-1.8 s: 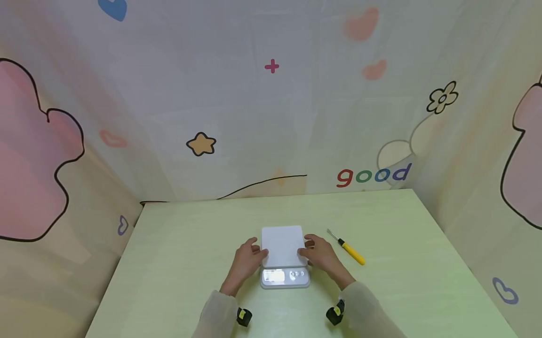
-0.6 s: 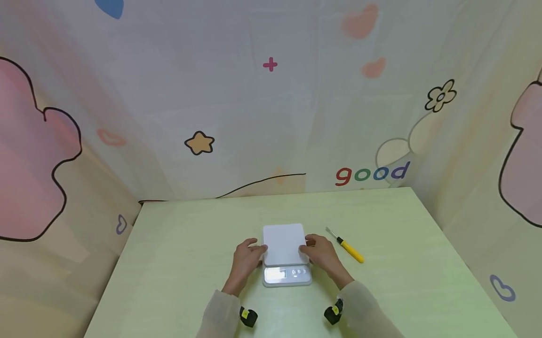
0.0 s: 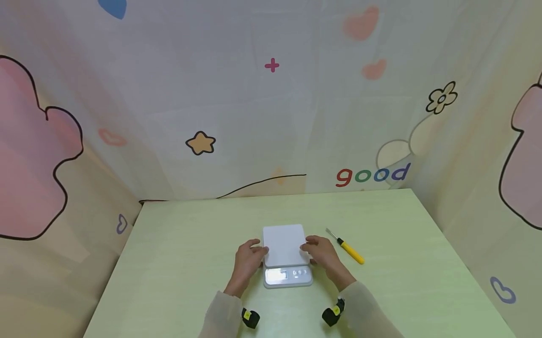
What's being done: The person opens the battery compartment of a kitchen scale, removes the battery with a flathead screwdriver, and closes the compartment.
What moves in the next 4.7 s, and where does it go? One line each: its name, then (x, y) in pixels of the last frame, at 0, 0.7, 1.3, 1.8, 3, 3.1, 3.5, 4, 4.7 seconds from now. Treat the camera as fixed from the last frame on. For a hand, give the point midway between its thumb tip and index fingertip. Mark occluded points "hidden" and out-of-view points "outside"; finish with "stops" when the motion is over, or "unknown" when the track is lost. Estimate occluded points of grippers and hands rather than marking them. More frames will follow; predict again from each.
white kitchen scale: (286, 255) (287, 253) (285, 254) (283, 254) (280, 237) (280, 236) (280, 236) (281, 235) (280, 251)

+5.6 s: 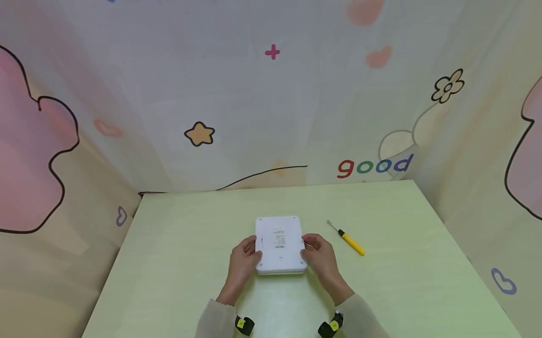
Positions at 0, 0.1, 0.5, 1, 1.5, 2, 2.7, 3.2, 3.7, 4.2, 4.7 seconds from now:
small white battery cover: (267, 242) (267, 243) (268, 244) (268, 244) (268, 244) (268, 244) (268, 245) (267, 246) (269, 254) (271, 260) (275, 264)
left hand: (263, 238) (263, 239) (263, 243) (258, 236) (255, 226) (257, 216) (264, 219) (263, 221) (258, 232) (254, 243) (253, 255)
right hand: (302, 239) (302, 240) (302, 241) (304, 242) (310, 249) (309, 259) (304, 261) (305, 260) (311, 255) (312, 248) (309, 244)

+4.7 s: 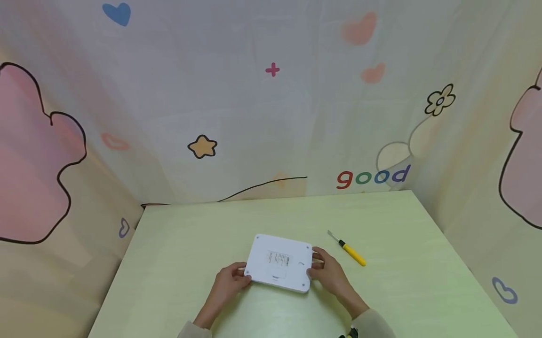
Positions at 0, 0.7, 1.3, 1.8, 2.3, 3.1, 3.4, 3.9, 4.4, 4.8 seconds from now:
right hand: (311, 253) (310, 249) (310, 250) (312, 257) (309, 254) (286, 268) stops

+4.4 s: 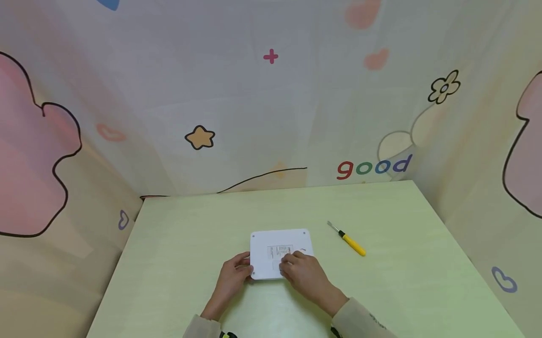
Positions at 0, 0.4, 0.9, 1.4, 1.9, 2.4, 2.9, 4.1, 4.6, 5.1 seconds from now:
small white battery cover: (279, 265) (278, 265) (279, 264) (279, 260) (281, 253) (295, 242) (310, 235) (355, 234) (367, 237) (363, 236)
right hand: (284, 264) (284, 263) (284, 262) (284, 257) (287, 249) (300, 240) (316, 232) (356, 228) (366, 230) (362, 236)

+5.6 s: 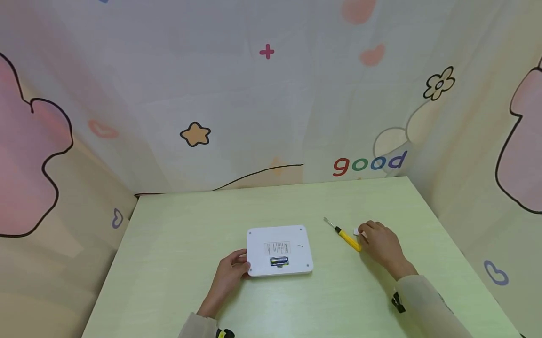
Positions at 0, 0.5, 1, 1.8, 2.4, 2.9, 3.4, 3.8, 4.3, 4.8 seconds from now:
right hand: (356, 230) (348, 232) (343, 233) (343, 232) (342, 232) (343, 233) (343, 233) (343, 236) (342, 232) (339, 230)

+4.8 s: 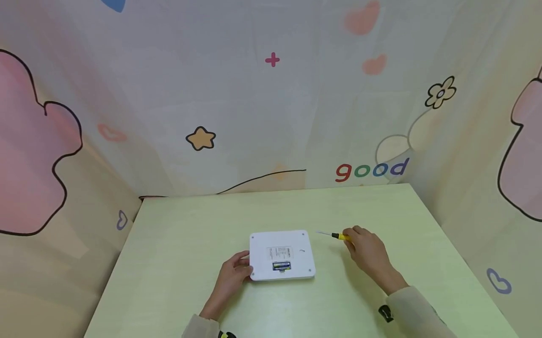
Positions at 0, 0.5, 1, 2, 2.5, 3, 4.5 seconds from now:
yellow-handled flathead screwdriver: (342, 237) (339, 235) (333, 236) (317, 250) (313, 257) (309, 257) (303, 254)
right hand: (342, 235) (338, 233) (330, 234) (317, 248) (315, 253) (312, 253) (309, 251)

